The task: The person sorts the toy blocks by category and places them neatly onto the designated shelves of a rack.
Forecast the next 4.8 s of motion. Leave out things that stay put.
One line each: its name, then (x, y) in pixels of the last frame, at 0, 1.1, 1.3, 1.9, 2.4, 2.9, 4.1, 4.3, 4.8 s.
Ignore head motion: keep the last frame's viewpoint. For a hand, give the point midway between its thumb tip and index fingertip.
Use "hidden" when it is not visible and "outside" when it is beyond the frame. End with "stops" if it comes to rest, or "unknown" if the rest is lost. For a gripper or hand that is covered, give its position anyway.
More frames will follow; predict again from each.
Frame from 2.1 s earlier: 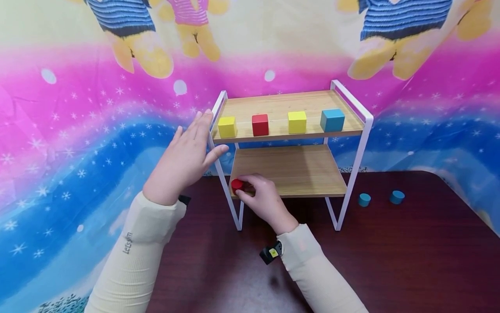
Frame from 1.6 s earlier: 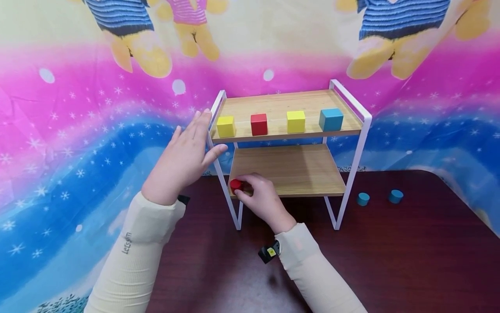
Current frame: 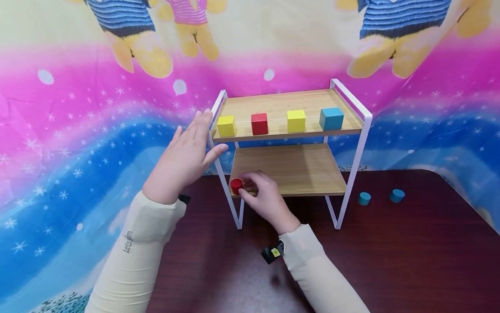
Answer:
right hand: (241, 186) (273, 193) (279, 194) (298, 193) (313, 189) (331, 183) (365, 174) (367, 176) (370, 181)

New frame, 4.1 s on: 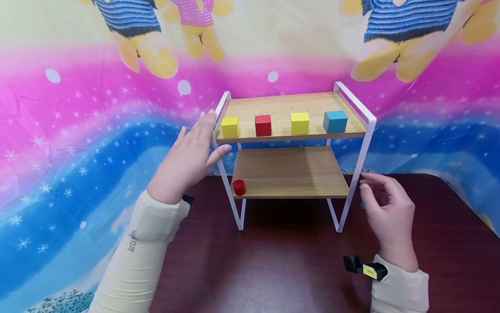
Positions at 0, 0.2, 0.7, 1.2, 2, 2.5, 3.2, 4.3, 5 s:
right hand: (368, 177) (369, 178) (373, 183) (373, 193) (377, 206) (378, 209) (376, 202) (370, 201) (367, 202)

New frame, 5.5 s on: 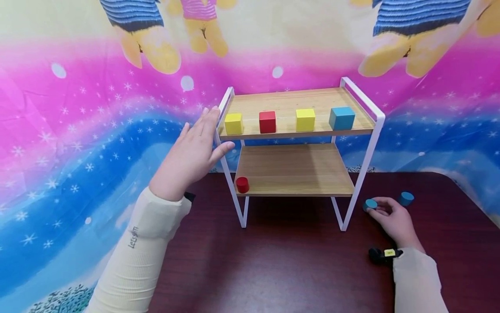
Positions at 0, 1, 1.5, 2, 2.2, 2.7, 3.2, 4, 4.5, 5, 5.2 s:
teal cylinder block: (370, 205) (368, 208) (369, 206) (376, 204) (377, 201) (381, 195) (383, 193) (383, 190) (381, 190) (379, 190) (377, 190)
right hand: (373, 205) (371, 208) (371, 206) (378, 203) (380, 201) (387, 195) (389, 191) (387, 188) (386, 189) (382, 190) (381, 190)

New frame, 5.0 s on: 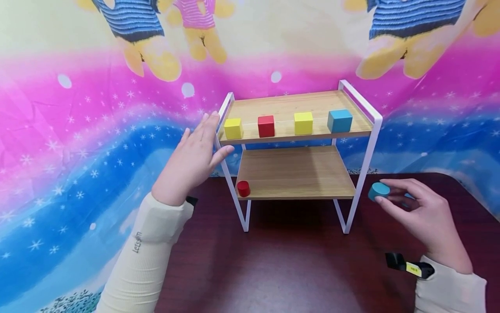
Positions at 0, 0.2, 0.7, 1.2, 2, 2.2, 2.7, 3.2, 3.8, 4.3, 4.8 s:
teal cylinder block: (379, 191) (377, 191) (365, 191) (357, 190) (340, 189) (335, 189) (321, 188) (308, 185) (294, 183) (285, 183) (275, 186)
right hand: (383, 191) (381, 191) (369, 191) (362, 190) (345, 189) (340, 188) (327, 188) (314, 185) (299, 184) (288, 182) (278, 186)

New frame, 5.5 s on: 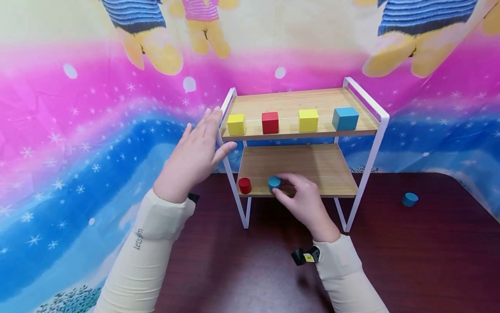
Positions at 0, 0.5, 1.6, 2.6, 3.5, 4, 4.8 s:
right hand: (276, 184) (277, 185) (278, 186) (291, 186) (311, 189) (331, 185) (361, 178)

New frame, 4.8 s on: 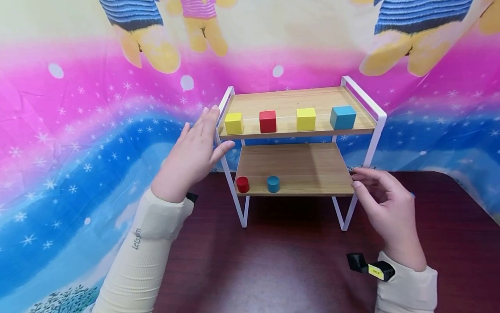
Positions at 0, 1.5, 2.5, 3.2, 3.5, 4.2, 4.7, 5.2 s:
right hand: (358, 176) (388, 179) (392, 182) (403, 184) (407, 186) (415, 189) (416, 193) (413, 196)

